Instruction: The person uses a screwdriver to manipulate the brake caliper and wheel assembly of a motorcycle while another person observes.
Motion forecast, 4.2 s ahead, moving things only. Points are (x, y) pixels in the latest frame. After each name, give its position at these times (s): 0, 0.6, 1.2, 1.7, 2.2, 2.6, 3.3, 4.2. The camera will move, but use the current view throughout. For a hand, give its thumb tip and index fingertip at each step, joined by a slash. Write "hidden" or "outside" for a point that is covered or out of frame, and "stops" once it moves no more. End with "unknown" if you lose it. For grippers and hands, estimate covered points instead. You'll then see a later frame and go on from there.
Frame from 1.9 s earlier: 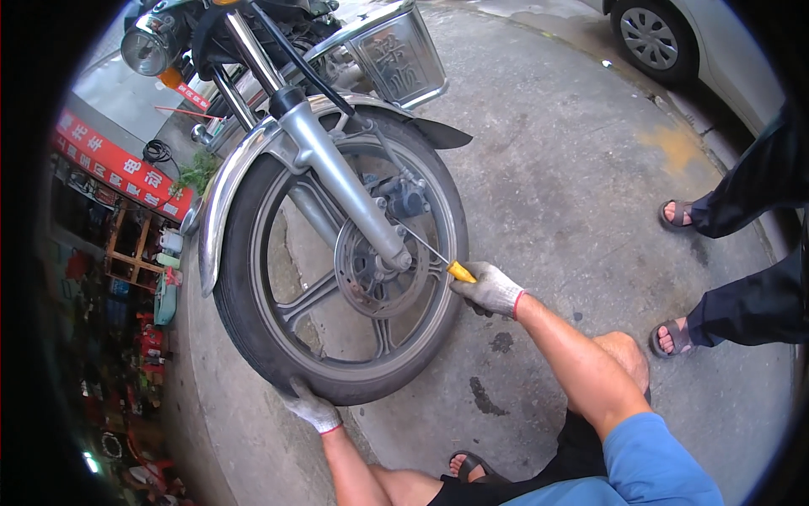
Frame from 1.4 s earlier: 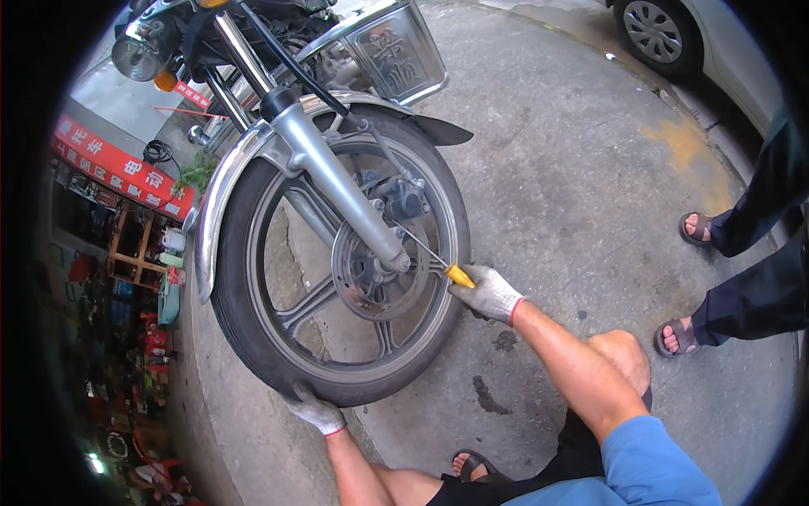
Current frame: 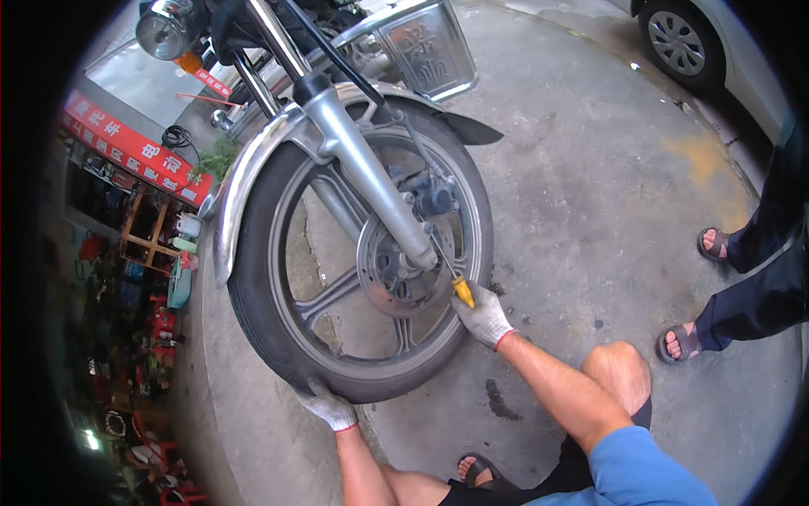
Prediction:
yellow-handled screwdriver: (459, 285) (472, 269) (467, 275) (464, 277) (470, 275) (477, 268) (486, 265) (471, 281)
right hand: (454, 298)/(460, 286) (471, 286)/(476, 277) (463, 290)/(469, 281) (461, 290)/(468, 279) (466, 286)/(471, 278) (477, 285)/(482, 282) (489, 287)/(486, 285) (467, 294)/(473, 293)

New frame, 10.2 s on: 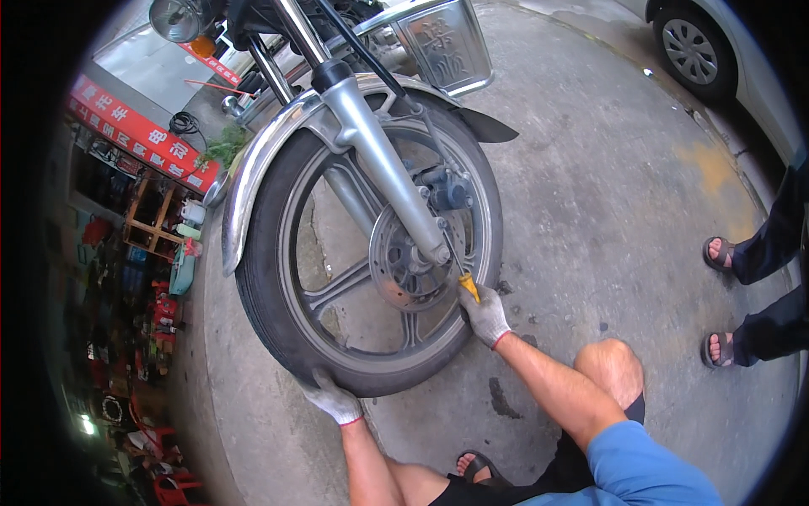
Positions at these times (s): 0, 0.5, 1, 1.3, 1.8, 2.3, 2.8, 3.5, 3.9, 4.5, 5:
yellow-handled screwdriver: (466, 280) (472, 276) (469, 282) (467, 280) (475, 277) (471, 276) (466, 279) (473, 275) (470, 280) (475, 296) (473, 289)
right hand: (461, 290)/(463, 292) (466, 288)/(467, 298) (463, 291)/(466, 296) (460, 289)/(461, 292) (470, 285)/(470, 297) (464, 288)/(465, 293) (459, 289)/(462, 292) (468, 285)/(471, 289) (466, 291)/(467, 294) (464, 305)/(462, 317) (467, 300)/(470, 305)

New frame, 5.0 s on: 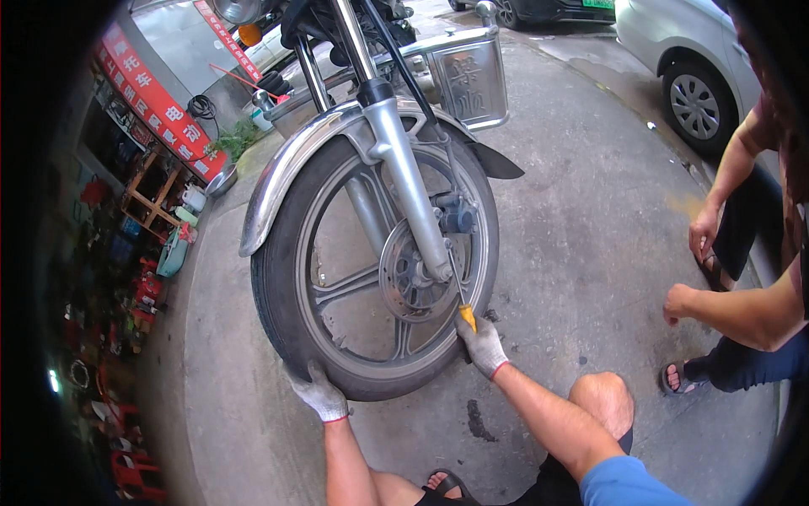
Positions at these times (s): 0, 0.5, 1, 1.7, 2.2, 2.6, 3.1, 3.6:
yellow-handled screwdriver: (465, 310) (469, 301) (462, 301) (462, 301) (464, 300) (469, 298) (465, 317) (457, 360)
right hand: (459, 319)/(461, 325) (464, 309)/(465, 325) (457, 312)/(455, 320) (455, 310)/(455, 313) (457, 311)/(457, 316) (463, 311)/(463, 318) (456, 325)/(450, 339) (446, 372)/(444, 385)

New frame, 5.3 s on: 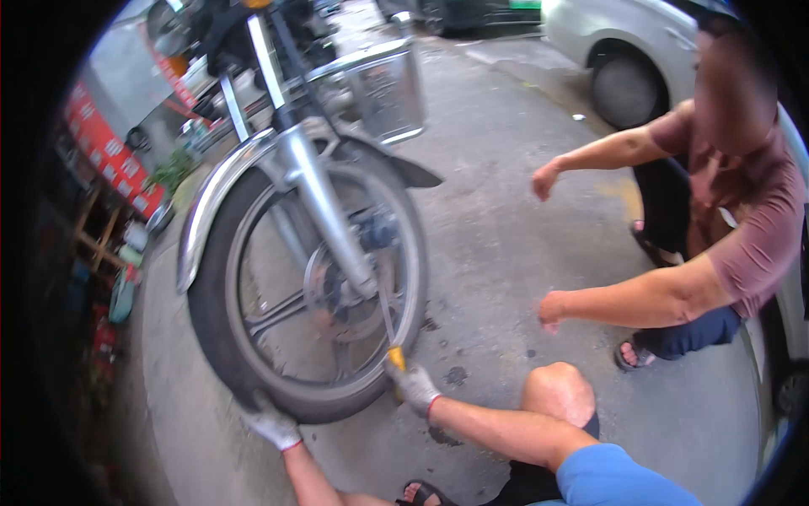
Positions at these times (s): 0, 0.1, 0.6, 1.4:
yellow-handled screwdriver: (396, 353) (402, 347) (402, 341) (401, 336)

